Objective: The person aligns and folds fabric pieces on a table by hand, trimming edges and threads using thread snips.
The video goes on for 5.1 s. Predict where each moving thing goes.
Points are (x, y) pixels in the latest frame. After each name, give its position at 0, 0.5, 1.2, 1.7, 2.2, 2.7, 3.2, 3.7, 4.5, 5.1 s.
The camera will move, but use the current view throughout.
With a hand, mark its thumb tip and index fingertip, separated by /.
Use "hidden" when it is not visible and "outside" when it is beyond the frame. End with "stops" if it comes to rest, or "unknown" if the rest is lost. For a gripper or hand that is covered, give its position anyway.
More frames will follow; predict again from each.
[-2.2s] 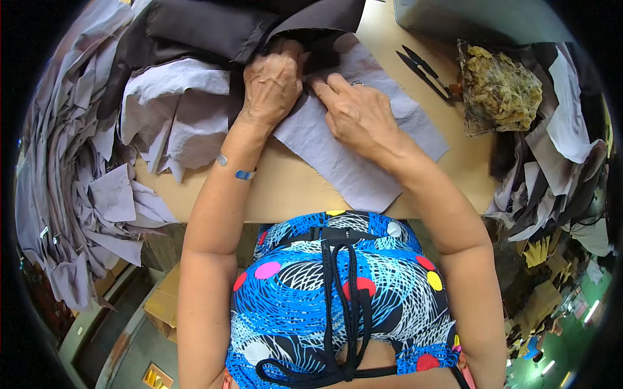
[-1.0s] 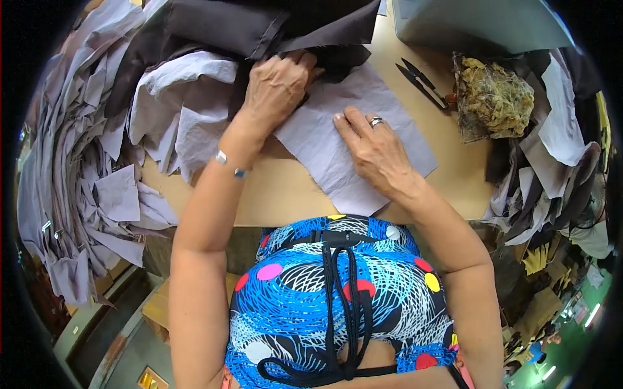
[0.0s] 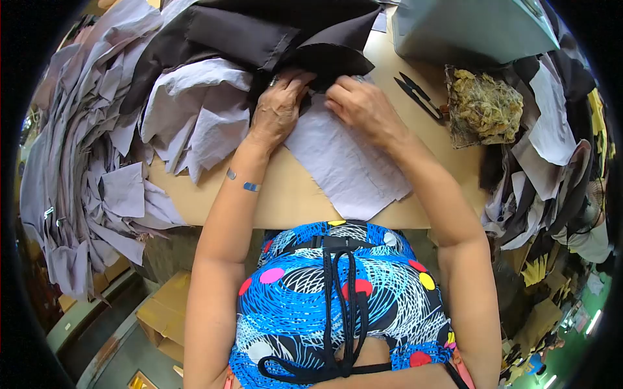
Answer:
lavender and dark brown sewn fabric piece: (277, 63) (277, 63) (267, 65) (281, 97) (256, 92) (247, 126) (250, 80) (239, 111) (241, 112) (241, 118)
left hand: (301, 88)/(312, 73) (311, 95)/(311, 71) (313, 96)/(307, 83) (341, 157)/(343, 140) (242, 115)/(240, 95) (200, 139)/(197, 104) (179, 58)/(180, 39) (311, 149)/(313, 142) (293, 104)/(318, 95) (305, 122)/(326, 113)
right hand: (332, 104)/(334, 100) (342, 123)/(342, 102) (372, 159)/(371, 130) (298, 71)/(275, 39) (296, 140)/(280, 107) (362, 113)/(357, 71) (366, 120)/(368, 105) (344, 121)/(343, 86) (359, 134)/(357, 119) (337, 111)/(341, 105)

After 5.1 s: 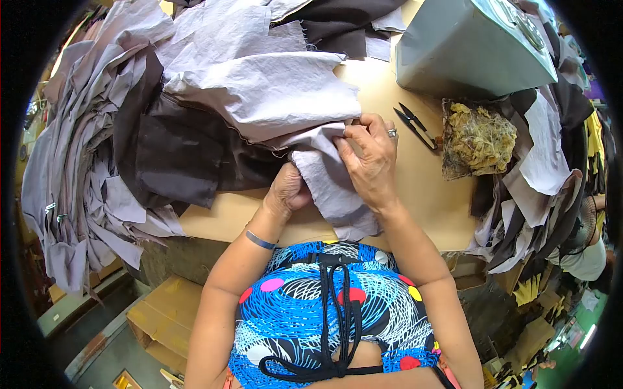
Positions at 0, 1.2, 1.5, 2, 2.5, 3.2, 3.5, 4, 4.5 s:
lavender and dark brown sewn fabric piece: (248, 141) (256, 128) (257, 120) (260, 130) (260, 122) (266, 124) (265, 123) (267, 120) (264, 113)
left hand: (307, 149)/(327, 141) (282, 147)/(284, 139) (270, 135)/(272, 124) (278, 149)/(275, 132) (296, 135)/(301, 118) (301, 142)/(307, 130) (305, 138)/(312, 127) (306, 140)/(315, 124) (311, 134)/(311, 118)
right hand: (338, 141)/(342, 136) (340, 123)/(341, 119) (350, 115)/(355, 117) (339, 119)/(345, 119) (341, 114)/(347, 113) (340, 124)/(347, 121) (340, 122)/(351, 125) (340, 122)/(350, 125) (346, 117)/(348, 109)

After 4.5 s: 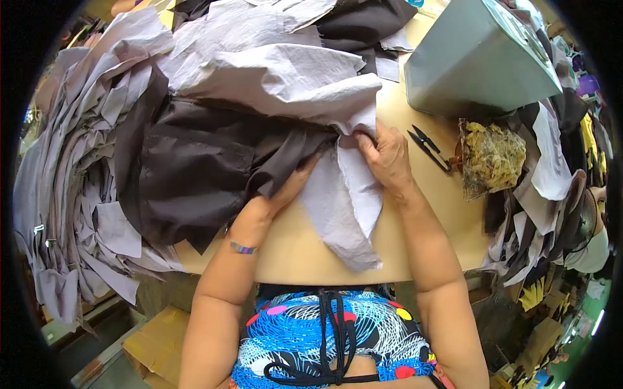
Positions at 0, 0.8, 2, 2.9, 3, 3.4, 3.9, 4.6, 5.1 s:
lavender and dark brown sewn fabric piece: (268, 131) (253, 124) (252, 132) (252, 133) (253, 132) (254, 133) (252, 131) (251, 126) (258, 138)
left hand: (319, 155)/(318, 137) (309, 150)/(309, 125) (328, 195)/(319, 167) (329, 188)/(319, 171) (326, 185)/(318, 169) (322, 186)/(319, 170) (323, 180)/(319, 168) (302, 169)/(302, 148) (325, 178)/(324, 160)
right hand: (356, 135)/(357, 127) (358, 120)/(359, 114) (351, 129)/(360, 127) (357, 134)/(362, 131) (355, 134)/(360, 131) (353, 135)/(359, 129) (353, 133)/(358, 127) (353, 129)/(363, 130) (353, 135)/(363, 137)

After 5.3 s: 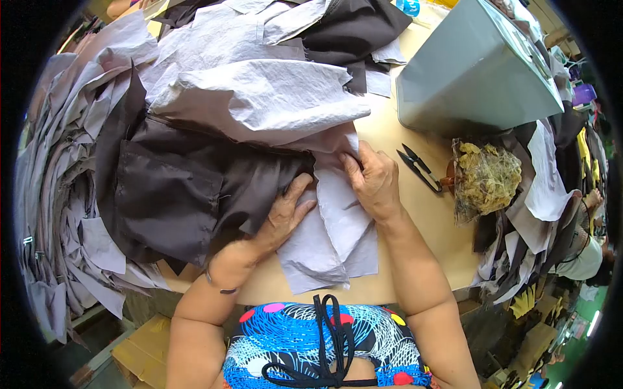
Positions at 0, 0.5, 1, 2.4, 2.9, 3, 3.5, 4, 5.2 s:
lavender and dark brown sewn fabric piece: (243, 156) (236, 148) (237, 149) (255, 157) (254, 160) (254, 160) (256, 160) stops
left hand: (311, 202)/(310, 176) (310, 205)/(313, 187) (305, 237)/(305, 191) (323, 264)/(331, 260) (336, 268)/(328, 265) (333, 267)/(329, 263) (333, 269)/(333, 264) (332, 268)/(333, 263) (343, 274)/(345, 272)
right hand: (340, 156)/(352, 159) (347, 164)/(367, 123) (356, 183)/(379, 134) (371, 242)/(366, 220) (373, 241)/(369, 235) (372, 241)/(368, 234) (361, 269)/(363, 265) (350, 271)/(355, 268) (360, 278)/(361, 274)

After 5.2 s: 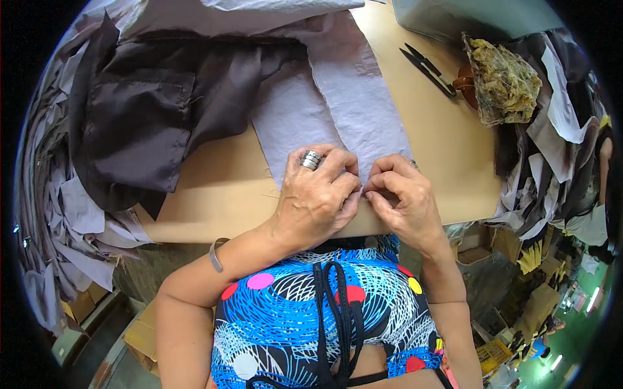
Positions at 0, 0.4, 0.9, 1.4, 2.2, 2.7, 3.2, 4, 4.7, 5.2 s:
left hand: (351, 193)/(353, 187) (347, 197)/(351, 190) (345, 195)/(350, 190) (345, 195)/(349, 190) (346, 196)/(350, 190) (344, 197)/(346, 192) (344, 195)/(346, 187) (344, 192)/(345, 188) (340, 194)/(342, 192) (335, 196)/(350, 184)
right hand: (372, 196)/(373, 190) (367, 196)/(372, 190) (364, 196)/(368, 190) (365, 197)/(369, 192) (366, 196)/(369, 191) (365, 199)/(371, 191) (363, 196)/(368, 192) (359, 187)/(364, 184) (363, 172)/(371, 176) (361, 185)/(367, 180)

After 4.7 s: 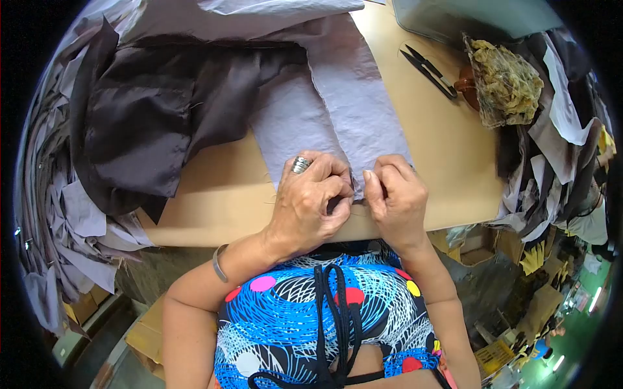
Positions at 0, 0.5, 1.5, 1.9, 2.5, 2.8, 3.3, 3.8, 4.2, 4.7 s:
left hand: (341, 198)/(343, 196) (336, 200)/(351, 188) (349, 207)/(354, 192) (336, 200)/(346, 193) (342, 191)/(345, 185) (336, 187)/(347, 181) (326, 193)/(339, 183) (324, 195)/(340, 182) (325, 195)/(350, 180) (328, 200)/(354, 182)
right hand: (364, 176)/(373, 180) (362, 189)/(368, 184) (366, 191)/(372, 186) (365, 188)/(372, 185) (367, 186)/(371, 180) (367, 187)/(372, 181) (367, 189)/(373, 187) (393, 144)/(404, 112) (390, 146)/(414, 103) (400, 166)/(415, 118)

